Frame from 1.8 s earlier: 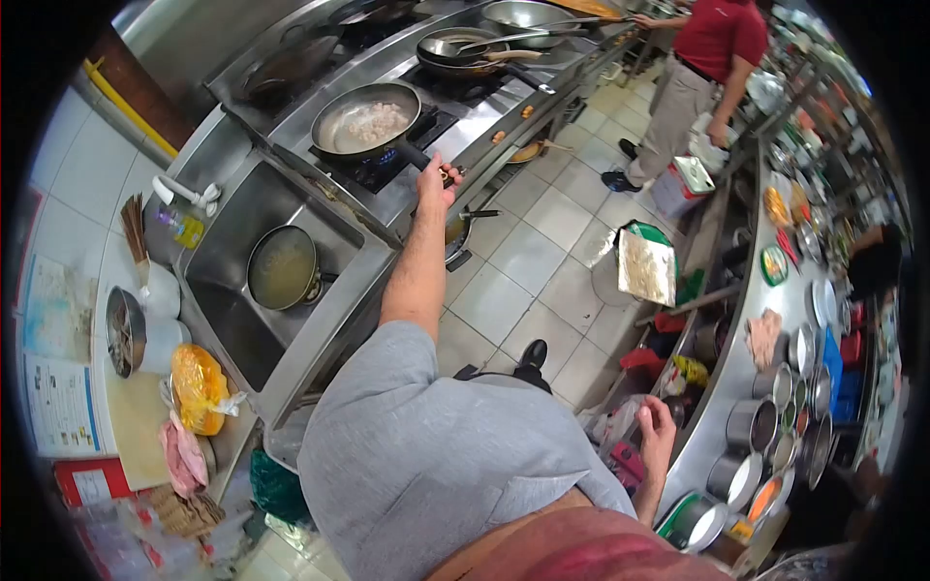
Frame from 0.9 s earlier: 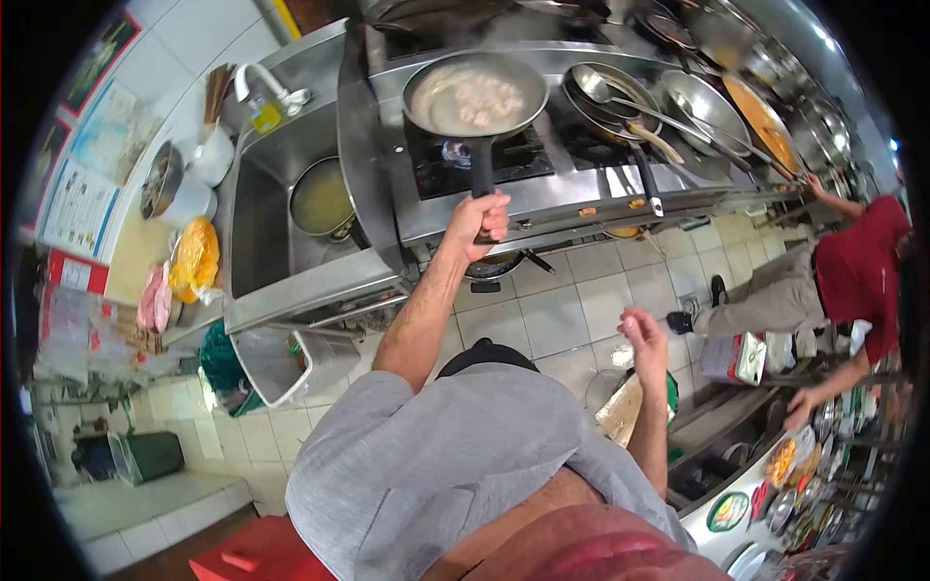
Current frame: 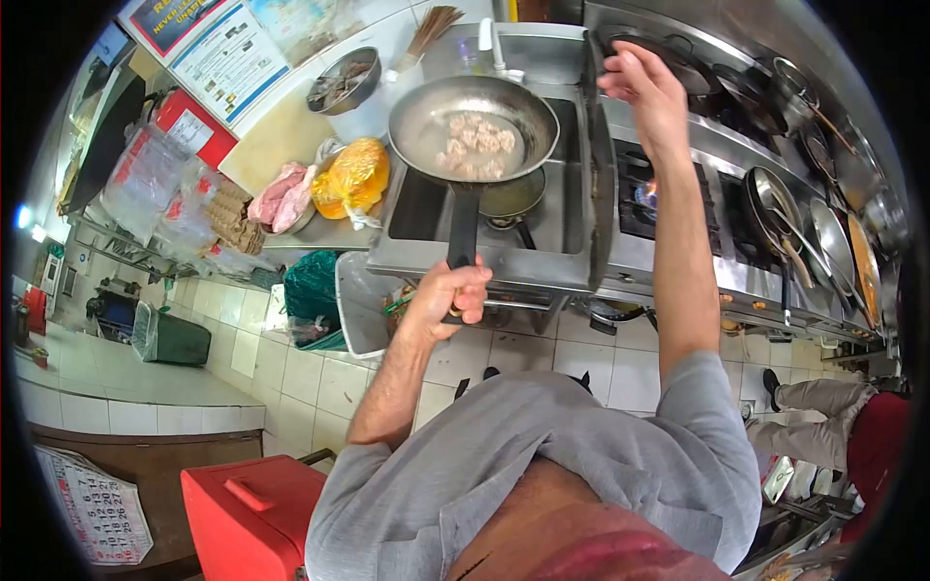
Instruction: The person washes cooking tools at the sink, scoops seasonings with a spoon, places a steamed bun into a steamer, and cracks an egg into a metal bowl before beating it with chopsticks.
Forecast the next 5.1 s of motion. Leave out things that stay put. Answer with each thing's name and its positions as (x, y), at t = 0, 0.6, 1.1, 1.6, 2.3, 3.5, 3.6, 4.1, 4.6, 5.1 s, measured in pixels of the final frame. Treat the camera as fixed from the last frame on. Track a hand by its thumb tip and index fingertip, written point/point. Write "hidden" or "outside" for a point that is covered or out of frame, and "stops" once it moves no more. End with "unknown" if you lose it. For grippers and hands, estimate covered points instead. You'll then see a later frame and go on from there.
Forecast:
black-handled frying pan with meat pieces: (474, 134) (468, 146) (478, 129) (484, 130) (493, 116) (496, 129) (492, 127) (485, 121) (493, 119) (515, 126)
left hand: (485, 273)/(481, 263) (481, 245)/(476, 244) (490, 219)/(483, 216) (493, 212)/(489, 210) (502, 203)/(495, 198) (501, 214)/(496, 211) (501, 213)/(495, 210) (502, 211)/(494, 208) (502, 212)/(496, 209) (454, 211)/(467, 206)
right hand: (625, 55)/(614, 46) (513, 72)/(517, 77) (508, 73)/(516, 74) (521, 66)/(529, 51) (561, 33)/(559, 25) (513, 76)/(513, 71) (508, 76)/(513, 69) (511, 83)/(519, 71) (517, 70)/(516, 78) (588, 45)/(591, 49)

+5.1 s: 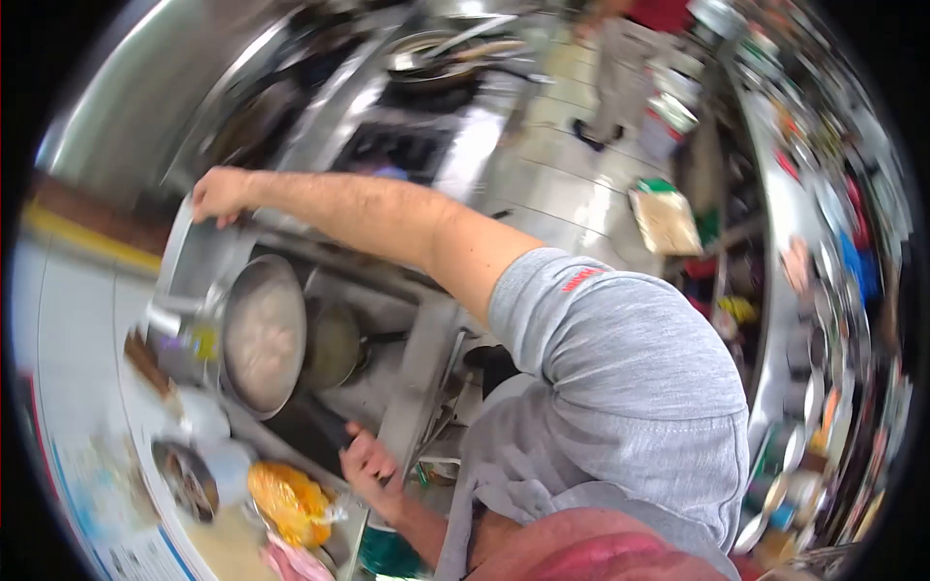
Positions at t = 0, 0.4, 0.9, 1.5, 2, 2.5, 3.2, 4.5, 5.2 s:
black-handled frying pan with meat pieces: (266, 338) (204, 288) (297, 127) (372, 149) (372, 154) stops
steel ladle with dark handle: (465, 36) (465, 36) (465, 36) (465, 36) (465, 36) (455, 41) (485, 36) (535, 6) (517, 10)
left hand: (353, 444)/(349, 427) (317, 446)/(331, 443) (507, 229)/(511, 208) (496, 173)/(491, 173) (488, 166)/(482, 162) (470, 178)/(484, 166) (450, 248)/(450, 243) (597, 39)/(594, 43) outside
right hand: (195, 220)/(201, 217) (553, 158)/(547, 157) (689, 232)/(682, 231) (656, 206)/(652, 208) (595, 118)/(591, 121) (535, 11)/(524, 0) (566, 32)/(555, 29) (582, 1)/(584, 4) (571, 3)/(567, 5)

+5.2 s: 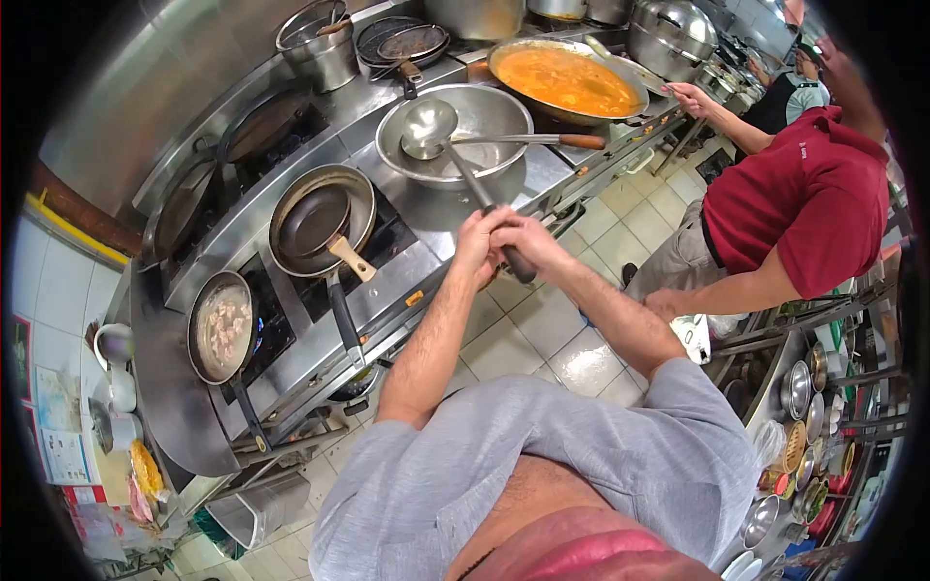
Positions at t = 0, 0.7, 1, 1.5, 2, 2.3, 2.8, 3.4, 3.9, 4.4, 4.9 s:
steel ladle with dark handle: (468, 177) (418, 241) (380, 256) (360, 246) (337, 235) stops
long steel serving spoon with slotted handle: (632, 71) (632, 71) (556, 32) (332, 106) (136, 487) (140, 496) (138, 449) (141, 421) (154, 415) (153, 405) (146, 410)
left hand: (500, 205)/(505, 211) (439, 306)/(439, 286) (417, 302)/(410, 289) (389, 285)/(390, 284) (186, 461)/(194, 442) (168, 503)/(171, 504) (158, 462)/(161, 465) (154, 434)/(157, 436) (158, 430)/(160, 434) (158, 425)/(161, 429) (156, 432)/(158, 437)
right hand: (493, 235)/(490, 233) (608, 58)/(610, 45) (603, 55)/(601, 50) (466, 62)/(478, 54) (170, 462)/(175, 457) (149, 482)/(155, 477) (130, 340)/(138, 332) (140, 336)/(145, 321) (165, 376)/(166, 380) (172, 362)/(171, 363) (159, 367)/(159, 362)

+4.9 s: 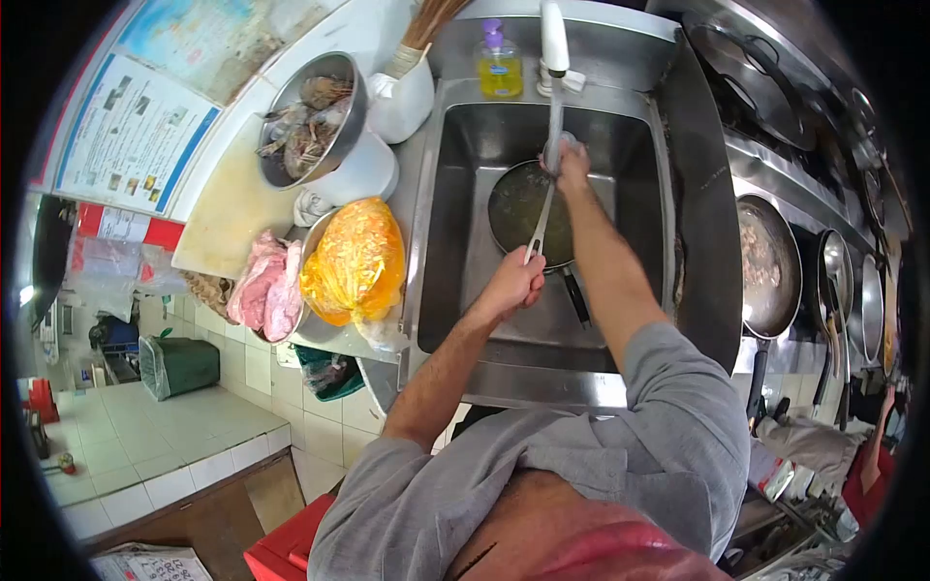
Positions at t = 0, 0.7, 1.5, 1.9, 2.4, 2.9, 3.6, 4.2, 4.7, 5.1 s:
long steel serving spoon with slotted handle: (548, 203) (563, 193) (554, 170) (590, 224) (572, 206) (531, 190) (648, 425) (658, 573) (685, 560) outside
left hand: (544, 259)/(538, 268) (575, 139)/(553, 137) (547, 103)/(542, 99) (580, 156)/(584, 151) (579, 148)/(573, 142) (497, 132)/(495, 130) (702, 322)/(706, 311) (652, 573)/(652, 570) (685, 569)/(682, 556) outside
right hand: (557, 148)/(557, 141) (567, 201)/(565, 221) (557, 174)/(556, 187) (579, 174)/(570, 182) (574, 99)/(580, 81) (554, 102)/(557, 106) (602, 489)/(608, 480) outside outside outside

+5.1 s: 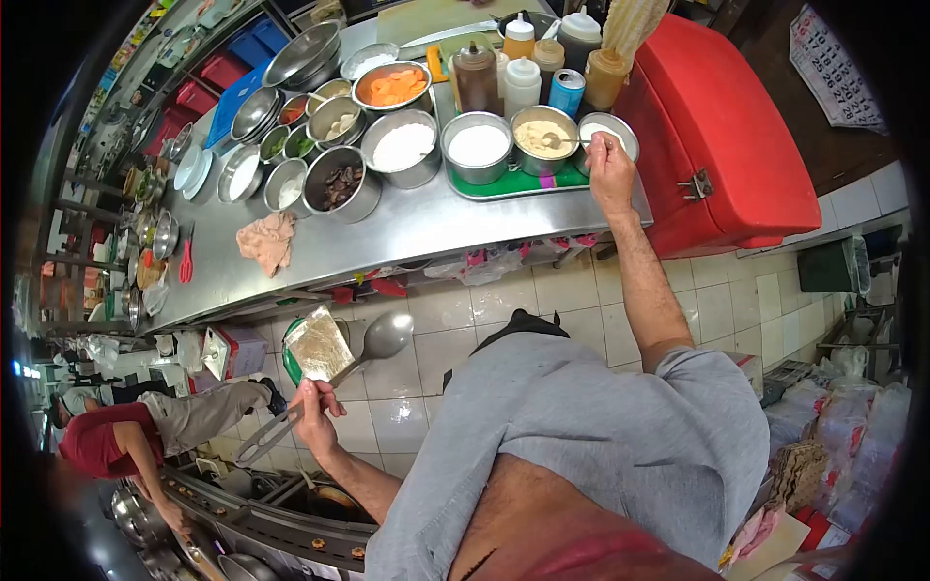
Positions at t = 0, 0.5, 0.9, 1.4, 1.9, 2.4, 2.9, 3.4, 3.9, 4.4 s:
long steel serving spoon with slotted handle: (327, 388) (407, 248) (413, 206) (438, 183) (474, 188) (503, 178) (510, 178) (503, 183) (513, 180) (512, 178)
small metal seasoning spoon: (570, 141) (568, 132) (577, 135) (563, 153) (619, 155) (643, 153) (635, 157) (635, 152) (628, 154) (644, 153)
left hand: (303, 381)/(326, 388) (365, 243)/(391, 254) (386, 191)/(408, 207) (409, 167)/(431, 185) (447, 170)/(468, 189) (481, 157)/(497, 181) (490, 158)/(506, 181) (485, 163)/(500, 185) (494, 158)/(510, 181) (492, 157)/(508, 178)
right hand: (596, 136)/(592, 137) (593, 122)/(586, 128) (614, 128)/(603, 136) (624, 164)/(612, 162) (645, 173)/(638, 171) (683, 179)/(673, 176) (655, 177)/(648, 174) (675, 172)/(663, 170) (657, 168)/(647, 168) (688, 178)/(676, 175)

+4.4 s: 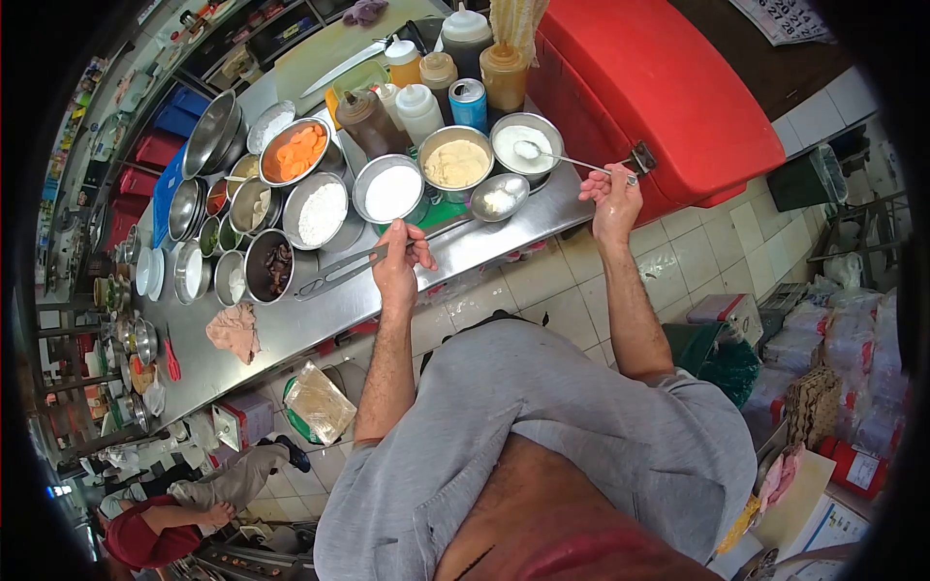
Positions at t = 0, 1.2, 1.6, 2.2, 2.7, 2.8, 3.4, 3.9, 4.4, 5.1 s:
long steel serving spoon with slotted handle: (421, 237) (346, 401) (314, 530) outside outside outside outside outside outside outside
left hand: (394, 222)/(418, 236) (328, 404)/(352, 399) (307, 535)/(316, 522) outside outside outside outside outside outside outside
right hand: (620, 167)/(607, 166) (541, 160)/(547, 153) (303, 421)/(307, 420) outside outside outside outside outside outside outside

